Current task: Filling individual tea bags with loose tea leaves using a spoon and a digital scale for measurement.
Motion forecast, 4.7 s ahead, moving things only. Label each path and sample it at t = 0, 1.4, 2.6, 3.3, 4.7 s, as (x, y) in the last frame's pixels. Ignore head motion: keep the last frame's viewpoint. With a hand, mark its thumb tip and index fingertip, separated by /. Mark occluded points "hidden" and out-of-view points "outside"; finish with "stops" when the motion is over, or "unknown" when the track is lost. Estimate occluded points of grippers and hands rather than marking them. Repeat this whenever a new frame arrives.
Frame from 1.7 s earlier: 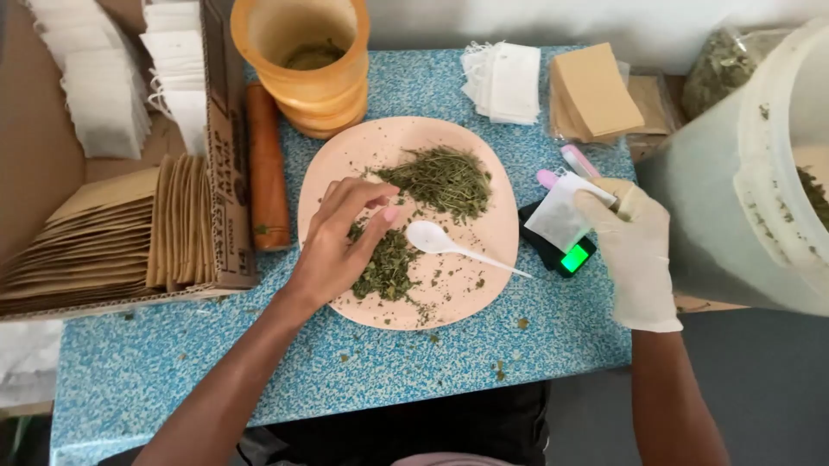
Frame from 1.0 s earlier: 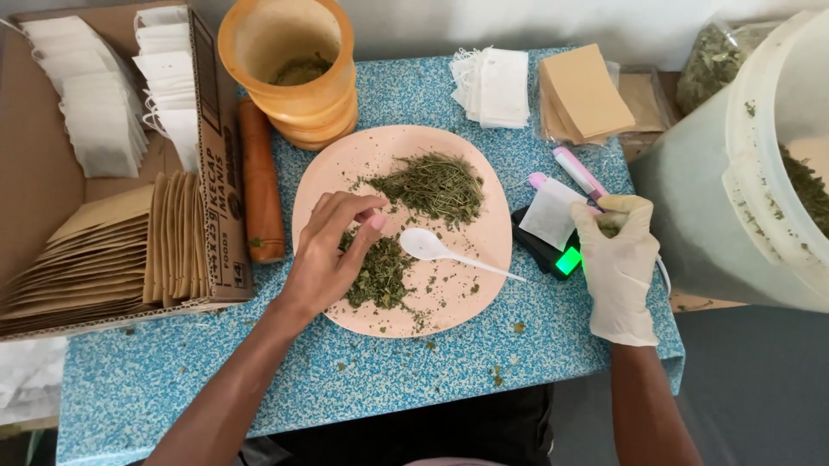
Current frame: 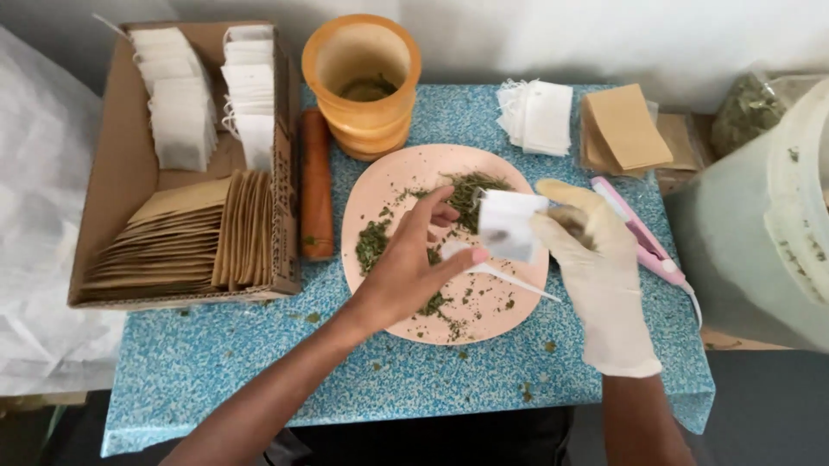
white filled tea bag: (510, 224) (261, 138) stops
white drawstring tea bag: hidden hidden hidden (543, 130) (492, 186)
left hand: (483, 254)/(447, 197) (243, 146)/(243, 119) (409, 204)/(417, 188) (504, 154)/(515, 151) (476, 179)/(472, 170)
right hand: (531, 219)/(549, 187) (230, 114)/(270, 102) (434, 194)/(445, 193) (544, 152)/(550, 149) (518, 176)/(525, 163)

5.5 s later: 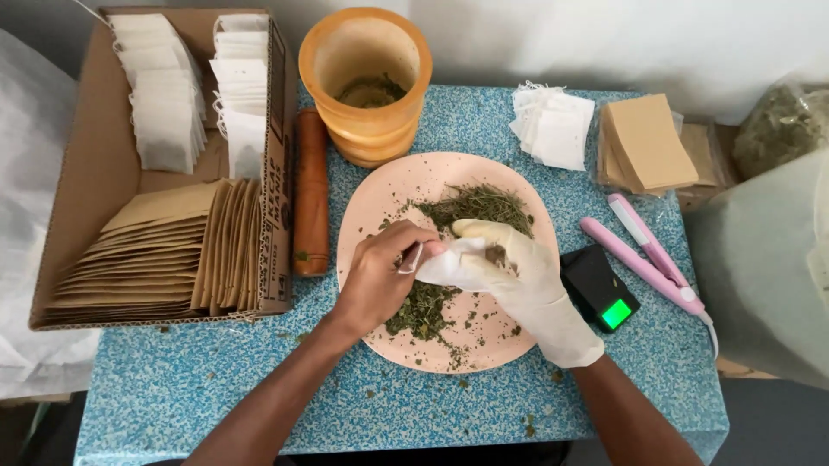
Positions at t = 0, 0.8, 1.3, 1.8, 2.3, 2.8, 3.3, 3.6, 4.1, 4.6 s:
white drawstring tea bag: (449, 264) (470, 260) (466, 257) (469, 257) (465, 256) (474, 278) (475, 269) (467, 260) (461, 257) (469, 216)
left hand: (438, 242)/(444, 244) (421, 242)/(431, 265) (443, 256)/(438, 254) (442, 255)/(428, 248) (429, 238)/(438, 248) (420, 235)/(425, 247) (443, 258)/(441, 266) (435, 245)/(435, 259) (432, 237)/(429, 231) (435, 247)/(426, 243)
right hand: (462, 254)/(465, 229) (467, 263)/(471, 222) (469, 260)/(479, 228) (464, 263)/(475, 229) (468, 258)/(475, 223) (477, 274)/(478, 252) (477, 268)/(481, 249) (478, 257)/(480, 236) (439, 286)/(461, 248) (473, 257)/(469, 252)

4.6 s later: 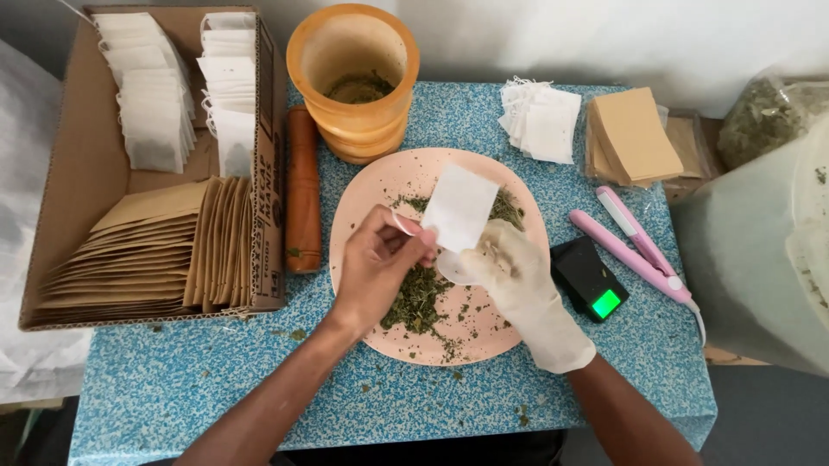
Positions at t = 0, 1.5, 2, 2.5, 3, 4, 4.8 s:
white drawstring tea bag: (460, 207) (432, 260) (432, 265) (434, 265) stops
left hand: (428, 239)/(418, 235) (451, 276)/(452, 231) (446, 279)/(447, 254) (447, 261)/(448, 257) (445, 254)/(447, 266) (443, 262)/(448, 252) (448, 262)/(454, 266)
right hand: (464, 248)/(461, 243) (455, 271)/(475, 279) (460, 264)/(456, 266) (468, 261)/(455, 252) (463, 263)/(455, 252) (464, 265)/(463, 259) (466, 259)/(461, 258)

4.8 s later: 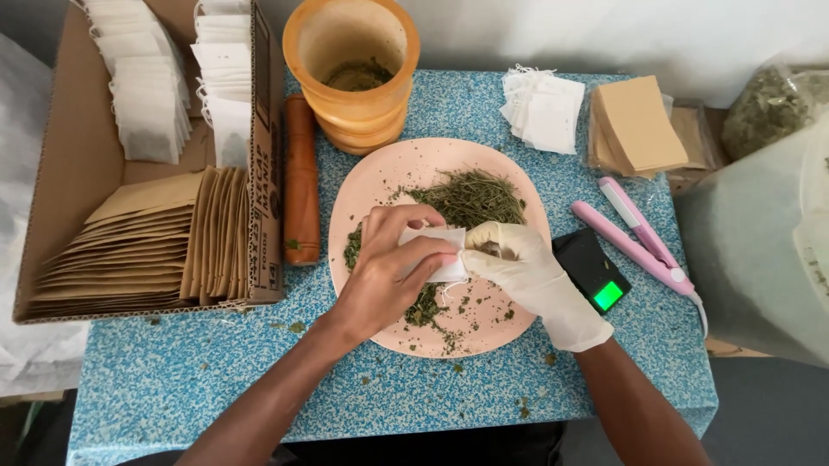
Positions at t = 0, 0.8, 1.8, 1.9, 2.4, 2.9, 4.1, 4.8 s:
white drawstring tea bag: (437, 254) (459, 265) (454, 259) (456, 259) (453, 259) (415, 217) (403, 226) (409, 237)
white plastic spoon: hidden hidden hidden hidden hidden (481, 268) (490, 224) (472, 247)
left hand: (447, 255)/(453, 259) (452, 267)/(467, 266) (463, 290)/(459, 225) (464, 291)/(462, 227) (459, 284)/(460, 229) (433, 251)/(420, 189) (418, 253)/(406, 205) (421, 264)/(416, 213)
right hand: (465, 252)/(460, 251) (458, 253)/(448, 237) (460, 250)/(464, 242) (455, 251)/(460, 241) (458, 249)/(460, 242) (496, 288)/(498, 266) (504, 253)/(493, 219) (486, 235)/(475, 235)

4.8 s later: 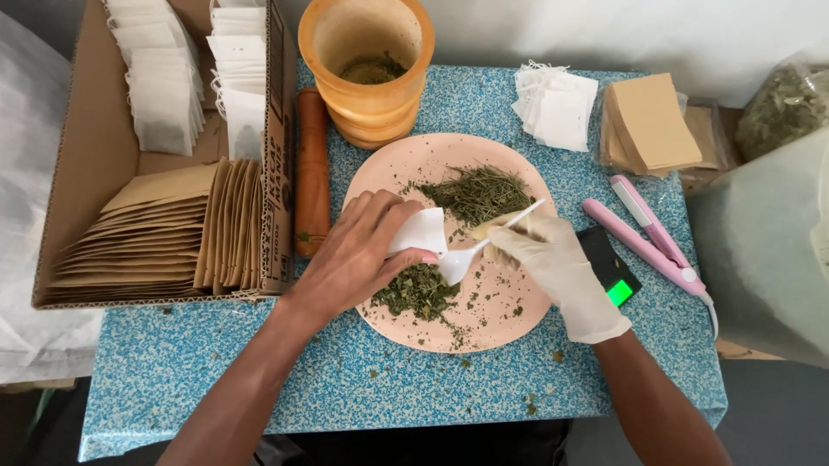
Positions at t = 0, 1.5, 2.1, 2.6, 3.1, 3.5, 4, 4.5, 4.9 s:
white drawstring tea bag: (420, 233) (437, 251) (438, 243) (439, 232) (427, 221) (431, 221) (431, 223) (430, 222) (432, 228)
white plastic spoon: (482, 245) (512, 221) (490, 230) (511, 271) (501, 239) (476, 251) (473, 245) (485, 243) (522, 225)
left hand: (431, 261)/(427, 210) (445, 283)/(449, 228) (445, 272)/(449, 218) (436, 254)/(440, 208) (430, 242)/(429, 196) (438, 245)/(436, 187) (437, 242)/(436, 190) (431, 241)/(434, 191) (434, 249)/(444, 197)
right hand: (496, 233)/(485, 233) (531, 201)/(511, 206) (487, 227)/(468, 230) (506, 263)/(489, 246) (507, 211)/(494, 232) (483, 222)/(472, 240) (480, 224)/(470, 242) (497, 219)/(479, 237) (547, 197)/(524, 213)

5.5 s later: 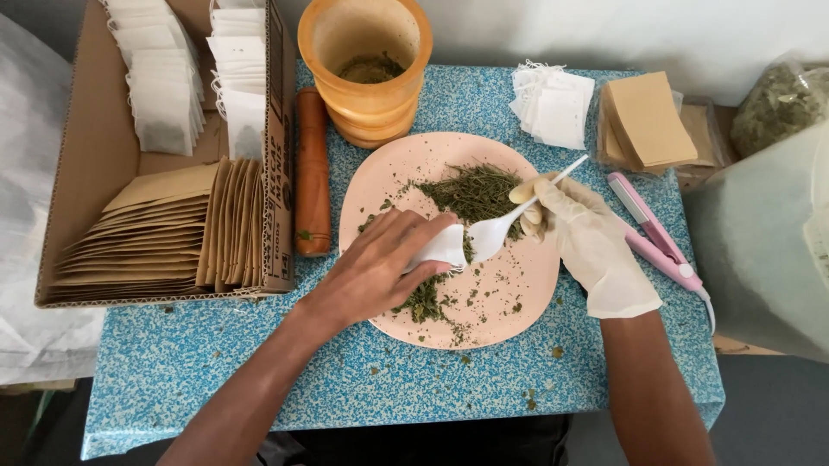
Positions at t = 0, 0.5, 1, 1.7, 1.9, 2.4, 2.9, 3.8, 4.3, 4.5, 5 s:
white drawstring tea bag: (440, 247) (437, 244) (432, 228) (413, 210) (415, 212) (418, 214) (424, 219) (433, 242) (438, 244) (440, 240) (421, 229)
white plastic spoon: (518, 211) (494, 210) (505, 219) (466, 241) (471, 243) (493, 215) (486, 229) (512, 212) (510, 261) (515, 279) (522, 212)
left hand: (440, 267)/(459, 217) (440, 268)/(455, 218) (434, 249)/(440, 204) (421, 225)/(417, 178) (425, 228)/(420, 181) (429, 229)/(424, 185) (429, 236)/(432, 190) (436, 264)/(446, 218) (438, 263)/(447, 217) (442, 261)/(447, 209) (418, 229)/(431, 197)
right hand: (543, 187)/(519, 196) (492, 202)/(471, 213) (525, 215)/(497, 215) (482, 222)/(468, 235) (494, 224)/(468, 235) (514, 202)/(489, 215) (505, 207)/(485, 227) (546, 192)/(519, 194) (502, 257)/(488, 256) (505, 281)/(492, 258) (534, 201)/(521, 198)

